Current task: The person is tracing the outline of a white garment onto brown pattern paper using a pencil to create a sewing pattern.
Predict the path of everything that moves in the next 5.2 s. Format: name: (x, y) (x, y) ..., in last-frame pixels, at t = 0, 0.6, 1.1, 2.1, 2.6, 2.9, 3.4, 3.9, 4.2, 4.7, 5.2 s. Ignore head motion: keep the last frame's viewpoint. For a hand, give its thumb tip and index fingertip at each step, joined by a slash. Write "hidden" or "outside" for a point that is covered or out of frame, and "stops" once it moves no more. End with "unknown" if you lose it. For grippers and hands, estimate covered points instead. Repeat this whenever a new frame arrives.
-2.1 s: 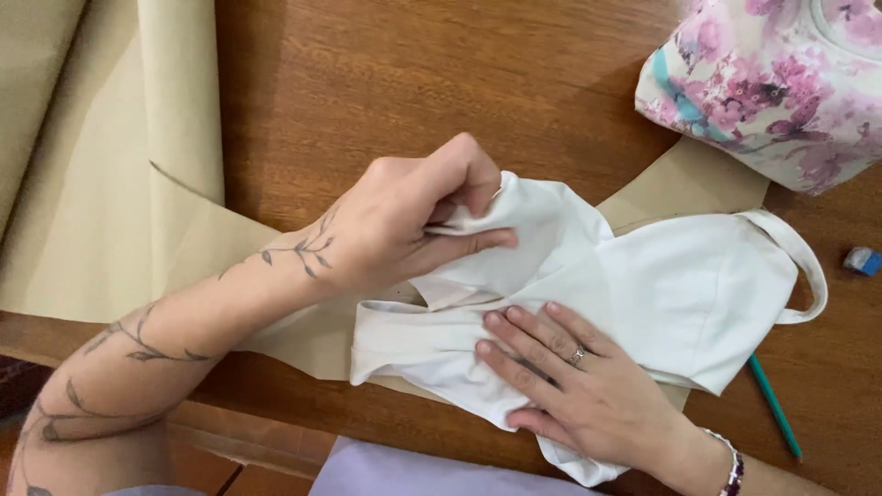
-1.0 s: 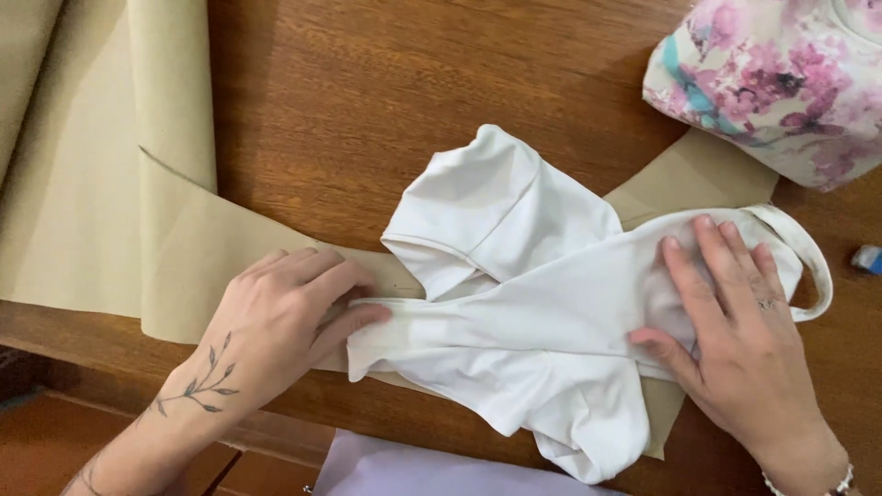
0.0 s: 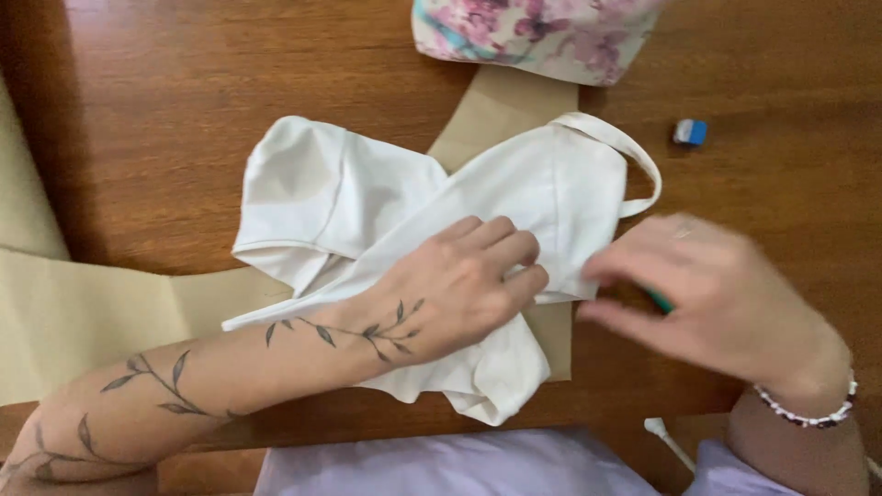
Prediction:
white crossover top: (434, 227) (447, 245) (432, 254) (430, 257) (441, 261) (432, 272) (440, 263) (428, 266) (427, 262) (421, 245) (420, 252)
left hand: (519, 273)/(515, 283) (450, 331)/(442, 304) (468, 373)/(452, 355) (444, 372)/(452, 355) (457, 440)/(471, 412) (340, 383)/(345, 347) (274, 361)/(250, 338) (274, 346)/(220, 354) (271, 343)/(219, 354) (272, 359)/(247, 330) (269, 341)/(253, 337)
right hand: (584, 312)/(593, 278) (560, 306)/(566, 289) (517, 302)/(522, 299) (472, 426)/(467, 338) (534, 365)/(514, 317) (614, 307)/(597, 293) (583, 203)/(627, 175) (604, 176)/(607, 146) (609, 177)/(623, 150) (600, 181)/(623, 127) (578, 287)/(554, 271)

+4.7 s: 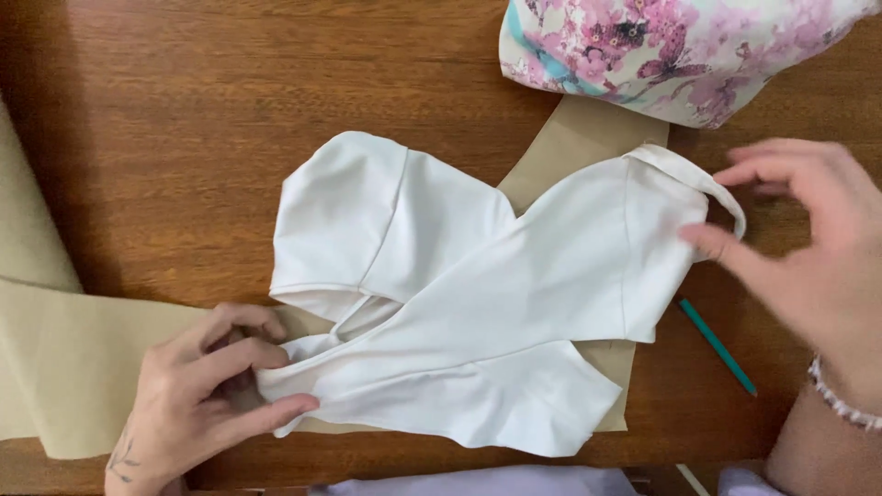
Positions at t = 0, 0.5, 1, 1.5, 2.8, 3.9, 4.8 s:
white crossover top: (482, 289) (476, 292) (475, 293) (471, 295) (473, 287) (472, 289) (490, 311)
left hand: (313, 404)/(283, 372) (309, 385)/(291, 379) (301, 379)/(270, 391) (305, 375)/(265, 387) (311, 360)/(302, 350) (306, 383)/(279, 331) (298, 362)/(282, 343)
right hand: (684, 229)/(721, 174) (647, 340)/(623, 322) (638, 341)/(625, 327) (643, 252)/(648, 239) (680, 201)/(666, 188) (645, 274)/(640, 227) (638, 283)/(635, 212)

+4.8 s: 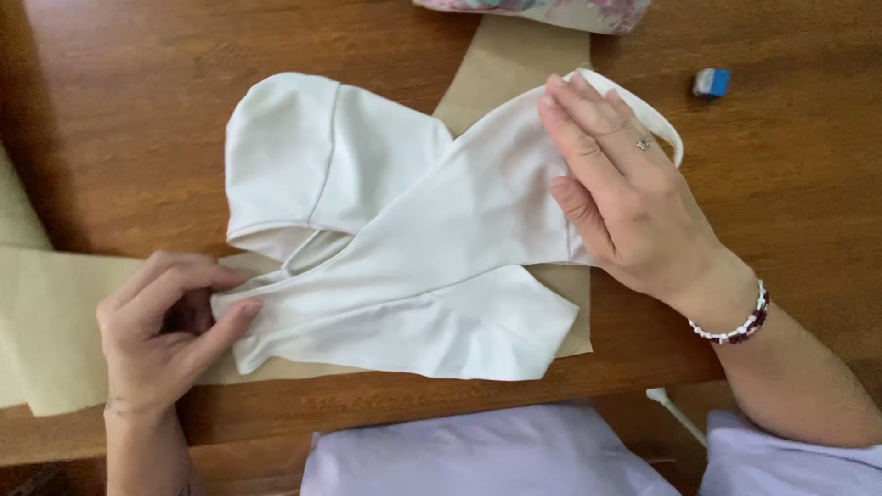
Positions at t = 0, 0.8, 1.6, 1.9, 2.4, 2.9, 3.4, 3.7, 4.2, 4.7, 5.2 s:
white crossover top: (427, 227) (379, 221) (418, 217) (383, 217) (404, 216) (354, 205) (369, 222) (378, 214) (398, 211) (393, 201) (371, 198)
left hand: (257, 300)/(239, 284) (199, 355)/(181, 349) (266, 297)/(242, 276) (230, 297)/(219, 268) (269, 230)/(263, 162) (284, 217)/(277, 191) (264, 295)/(271, 271) (254, 285)/(255, 310) (260, 288)/(280, 278) (223, 217)/(217, 191) (217, 258)/(216, 257)
right hand: (558, 175)/(543, 104) (479, 214)/(493, 114) (480, 217)/(494, 117) (486, 220)/(493, 115) (390, 361)/(340, 302) (403, 326)/(359, 289) (347, 161)/(270, 72) (420, 261)/(395, 254) (456, 247)/(445, 227) (410, 275)/(382, 223) (388, 278)/(364, 258)

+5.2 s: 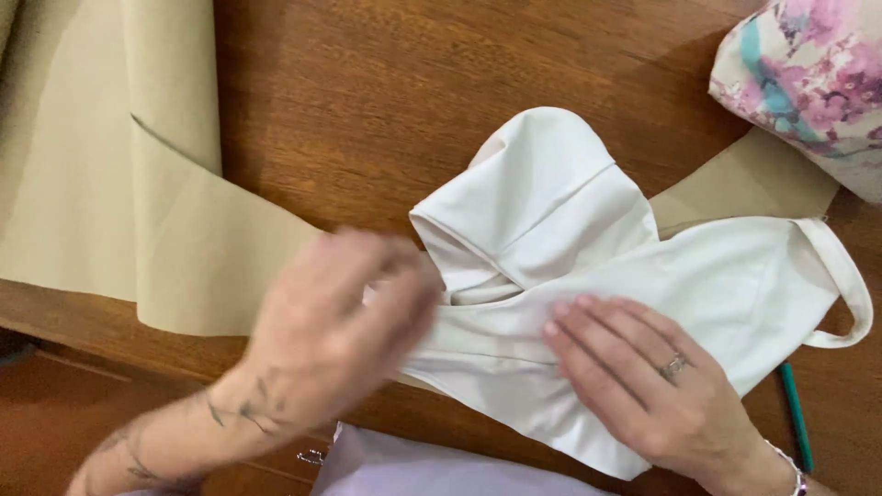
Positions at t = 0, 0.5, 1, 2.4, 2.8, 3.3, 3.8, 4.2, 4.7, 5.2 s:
white crossover top: (606, 289) (602, 274) (604, 273) (602, 276) (602, 279) (609, 279) (588, 293) (599, 288) stops
green pencil: (795, 413) (795, 413) (795, 413) (795, 413) (795, 413) (795, 413) (795, 413) (795, 413) (795, 413) (834, 426)
left hand: (426, 281)/(423, 278) (460, 313)/(437, 311) (414, 307)/(387, 300) (373, 331)/(371, 279) (359, 346)/(384, 316) (482, 425)/(443, 312) (478, 423)/(446, 315) (532, 469)/(571, 378) (642, 482)/(766, 387) (644, 487)/(776, 382)
right hand: (568, 359)/(548, 327) (522, 313)/(496, 280) (500, 320)/(488, 308) (510, 415)/(460, 321) (521, 442)/(460, 326) (524, 446)/(461, 330) (685, 381)/(696, 275) (811, 400)/(805, 365) (768, 434)/(754, 421) (842, 430)/(848, 411)

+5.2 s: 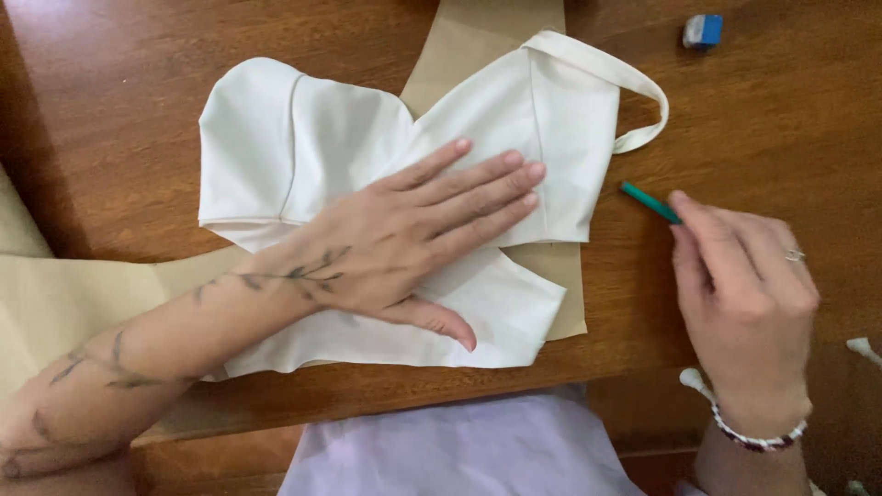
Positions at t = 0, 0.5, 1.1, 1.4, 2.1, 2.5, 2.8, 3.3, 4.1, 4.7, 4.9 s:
white crossover top: (400, 193) (400, 193) (400, 193) (413, 195) (401, 195) (413, 190) (427, 193) (423, 191) (428, 187) (414, 186) (411, 175)
green pencil: (673, 216) (673, 266) (700, 326) (634, 341) (402, 265) (424, 285) (502, 326) (516, 315) (588, 279) (595, 253) (565, 194)
left hand: (478, 355)/(535, 197) (355, 278)/(371, 256) (294, 276)/(321, 278) (323, 347)/(306, 321) (246, 372)/(258, 361) (248, 374)/(263, 362) (293, 365)/(308, 365) (396, 421)/(362, 317) (405, 278)/(414, 274) (400, 442)/(435, 258) (436, 381)/(438, 213)
right hand: (691, 217)/(677, 196) (659, 238)/(635, 228) (670, 298)/(646, 273) (675, 399)/(633, 312) (330, 297)/(302, 303) (339, 347)/(332, 306) (411, 372)/(411, 332) (424, 336)/(424, 330) (501, 372)/(465, 299) (534, 288)/(495, 273) (499, 207)/(490, 195)

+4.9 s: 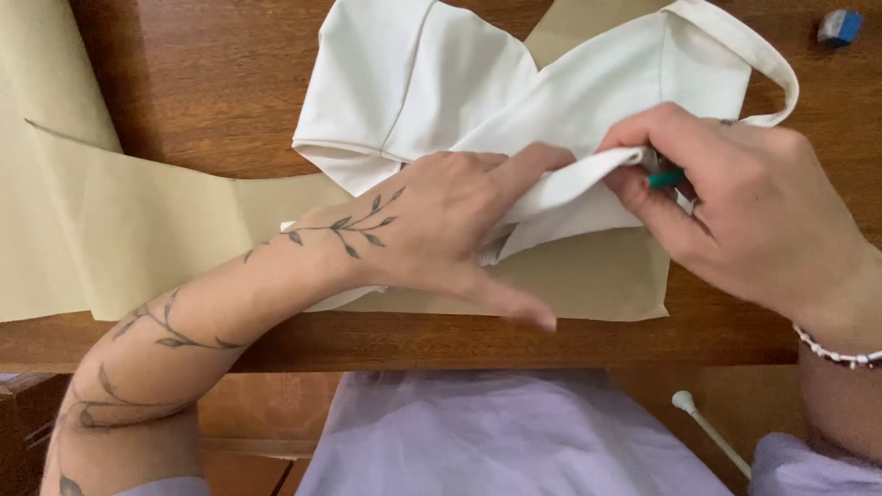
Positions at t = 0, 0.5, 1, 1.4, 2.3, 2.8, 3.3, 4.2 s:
white crossover top: (503, 138) (500, 134) (503, 128) (504, 125) (509, 124) (505, 152) (504, 154) (524, 144)
green pencil: (689, 171) (691, 157) (656, 161) (674, 153) (683, 160) (686, 251) (628, 224) (700, 246)
left hand: (550, 336)/(567, 167) (525, 233)/(569, 143) (553, 215)/(559, 143) (549, 215)/(559, 145) (550, 230)/(516, 195) (460, 315)/(454, 253) (494, 295)/(479, 247) (479, 212)/(484, 198)
right hand: (623, 173)/(619, 158) (633, 153)/(627, 145) (574, 200)/(582, 126) (594, 195)/(603, 112) (541, 236)/(541, 144) (550, 257)/(540, 261) (554, 246)/(519, 232) (798, 326)/(744, 287)

